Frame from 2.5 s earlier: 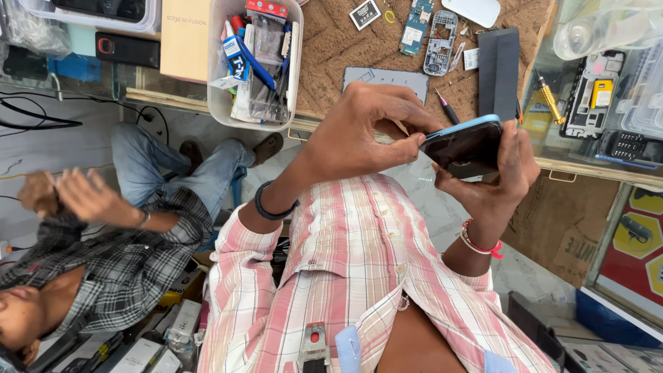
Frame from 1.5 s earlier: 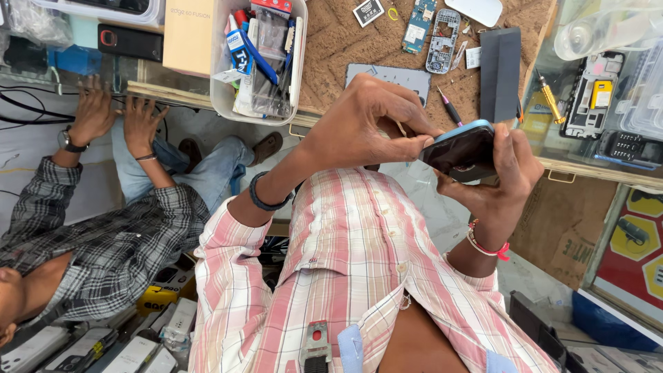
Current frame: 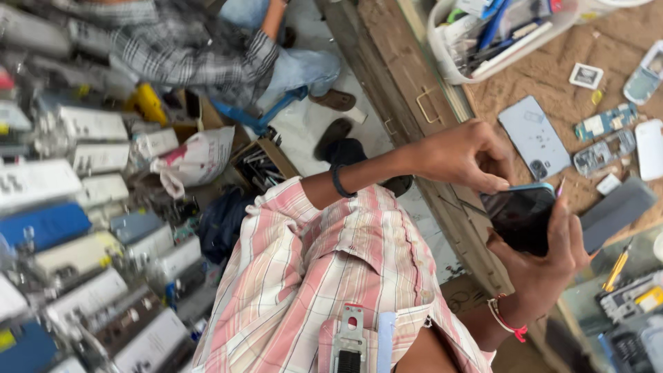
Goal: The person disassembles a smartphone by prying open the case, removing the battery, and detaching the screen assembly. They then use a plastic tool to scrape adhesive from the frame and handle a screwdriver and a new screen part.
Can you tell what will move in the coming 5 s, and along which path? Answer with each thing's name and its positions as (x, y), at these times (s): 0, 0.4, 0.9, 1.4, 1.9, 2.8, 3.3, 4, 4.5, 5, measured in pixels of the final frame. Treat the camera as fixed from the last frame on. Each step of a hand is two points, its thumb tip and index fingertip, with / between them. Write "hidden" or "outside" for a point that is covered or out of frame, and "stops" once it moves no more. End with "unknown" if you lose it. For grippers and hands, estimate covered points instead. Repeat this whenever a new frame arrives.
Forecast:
smartphone with black screen: (520, 217) (446, 210) (360, 238) (343, 244) (355, 231) (372, 227) (369, 230) (371, 236) stops
light blue phone frame: (521, 208) (448, 203) (365, 232) (348, 238) (359, 225) (376, 221) (373, 224) (376, 230) stops
left hand: (500, 191)/(505, 186) (422, 182)/(439, 177) (350, 200)/(368, 209) (342, 206)/(358, 216) (345, 194)/(361, 203) (365, 191)/(383, 195) (361, 193)/(381, 198) (364, 198)/(382, 204) (361, 198)/(380, 203) (366, 200)/(384, 208)
right hand: (493, 238)/(555, 200) (422, 227)/(482, 194) (343, 250)/(394, 236) (324, 249)/(378, 246) (340, 240)/(391, 230) (356, 237)/(406, 225) (354, 237)/(404, 226) (357, 242)/(407, 234) stops

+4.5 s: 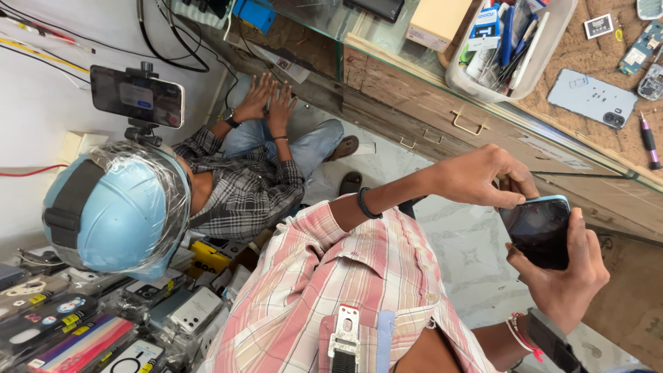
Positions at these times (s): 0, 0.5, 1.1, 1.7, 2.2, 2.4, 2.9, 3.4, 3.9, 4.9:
smartphone with black screen: (538, 231) (538, 234) (548, 244) (555, 248) (623, 208) outside outside outside outside outside
light blue phone frame: (539, 224) (539, 226) (550, 237) (557, 241) (627, 201) outside outside outside outside outside
left hand: (515, 203)/(534, 199) (519, 203)/(538, 202) (527, 212)/(542, 211) (535, 214)/(549, 215) (620, 168)/(627, 174) outside outside outside outside outside
right hand: (512, 247)/(574, 212) (514, 248)/(573, 216) (525, 261)/(588, 226) (529, 268)/(592, 232) (569, 224)/outside (622, 206)/outside outside outside outside outside

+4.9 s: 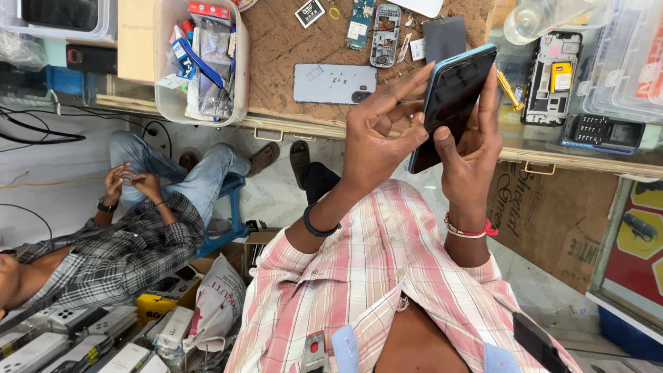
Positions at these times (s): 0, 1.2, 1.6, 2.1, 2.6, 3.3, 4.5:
smartphone with black screen: (453, 106) (457, 84) (452, 79) (451, 73) (454, 79) (454, 79) (461, 78)
light blue phone frame: (449, 102) (447, 82) (442, 78) (443, 73) (445, 78) (444, 76) (457, 76)
left hand: (426, 122)/(426, 69) (425, 158)/(431, 73) (418, 160)/(432, 73) (435, 154)/(440, 71) (441, 151)/(450, 74) (430, 138)/(444, 90) (422, 133)/(429, 100)
right hand: (433, 127)/(491, 72) (445, 107)/(487, 49) (445, 95)/(454, 62) (449, 96)/(452, 69) (454, 90)/(453, 75) (452, 92)/(448, 74) (465, 91)/(457, 78)

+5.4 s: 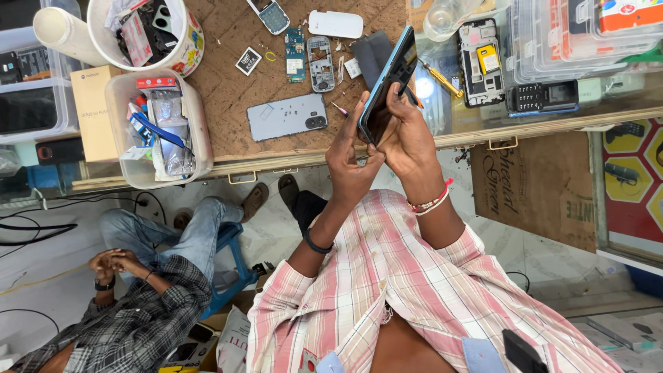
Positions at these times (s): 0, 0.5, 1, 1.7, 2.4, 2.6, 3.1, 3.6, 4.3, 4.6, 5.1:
smartphone with black screen: (388, 86) (380, 80) (291, 99) (298, 107) (299, 100) (302, 103) (307, 105) (310, 109) (320, 110) (326, 111) (326, 113)
light blue phone frame: (384, 84) (380, 80) (293, 97) (300, 103) (303, 97) (306, 101) (311, 104) (314, 107) (325, 109) (331, 110) (331, 112)
left hand: (377, 153)/(357, 102) (341, 129)/(322, 84) (300, 103)/(304, 97) (308, 106)/(312, 101) (304, 108)/(297, 87) (309, 109)/(291, 87) (319, 112)/(293, 89) (319, 113)/(293, 91) (331, 119)/(306, 89) (342, 126)/(309, 87) (349, 129)/(313, 89)
right hand: (392, 92)/(388, 88) (372, 85)/(388, 71) (326, 140)/(315, 116) (335, 135)/(327, 116) (341, 132)/(338, 120) (340, 132)/(335, 118) (339, 126)/(337, 115) (339, 121)/(337, 103) (332, 110)/(332, 92) (336, 95)/(335, 77) (334, 98)/(332, 79)

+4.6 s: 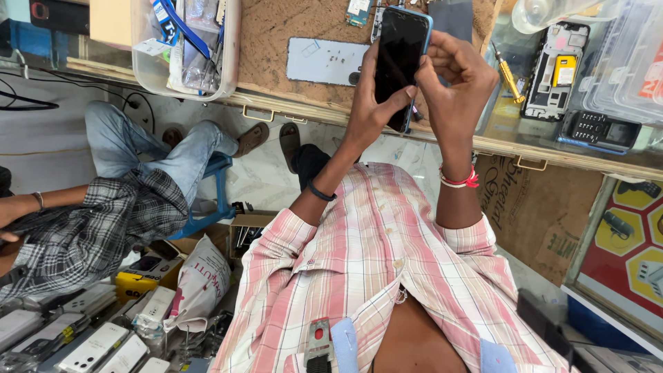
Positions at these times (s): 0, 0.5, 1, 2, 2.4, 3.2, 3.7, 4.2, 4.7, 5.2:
smartphone with black screen: (400, 68) (400, 71) (402, 70) (404, 77) (372, 62) (377, 70) (380, 67) (383, 90) (391, 92) (394, 94)
light blue phone frame: (406, 69) (407, 72) (408, 71) (416, 80) (372, 62) (390, 57) (381, 67) (385, 90) (394, 92) (396, 94)
left hand: (411, 91)/(387, 36) (417, 97)/(391, 39) (420, 96)/(391, 37) (412, 102)/(393, 35) (345, 62)/(387, 45) (352, 56)/(389, 51) (350, 57)/(390, 50) (356, 77)/(400, 81) (371, 77)/(405, 87) (373, 77)/(412, 84)
right hand: (422, 54)/(429, 33) (420, 56)/(428, 33) (424, 63)/(428, 33) (431, 51)/(440, 28) (373, 117)/(393, 83) (379, 122)/(384, 102) (376, 130)/(377, 111) (411, 82)/(422, 58) (401, 89)/(408, 81) (413, 85)/(422, 80)

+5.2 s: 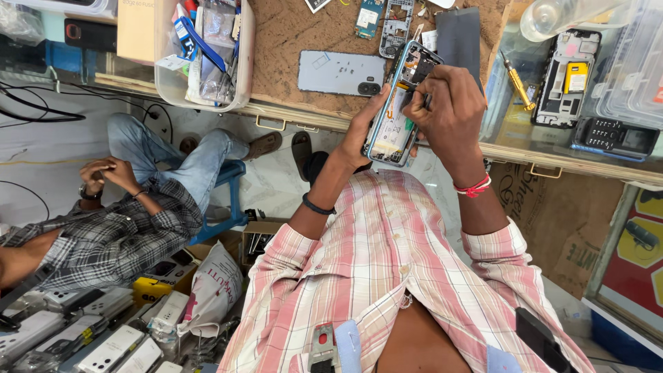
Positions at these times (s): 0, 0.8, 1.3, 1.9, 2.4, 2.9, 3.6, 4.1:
light blue phone frame: (402, 104) (400, 114) (401, 106) (403, 107) (407, 110) (399, 106) (412, 115) (416, 116)
left hand: (380, 88)/(418, 94) (381, 92)/(413, 100) (384, 86)/(416, 98) (388, 89)/(416, 100) (390, 93)/(420, 103) (377, 90)/(414, 94) (397, 109)/(417, 114) (406, 115)/(426, 97)
right hand: (419, 95)/(428, 90) (412, 101)/(417, 82) (417, 91)/(429, 69) (412, 89)/(429, 67) (419, 93)/(431, 65) (415, 98)/(434, 59) (410, 111)/(414, 95) (416, 108)/(416, 97)

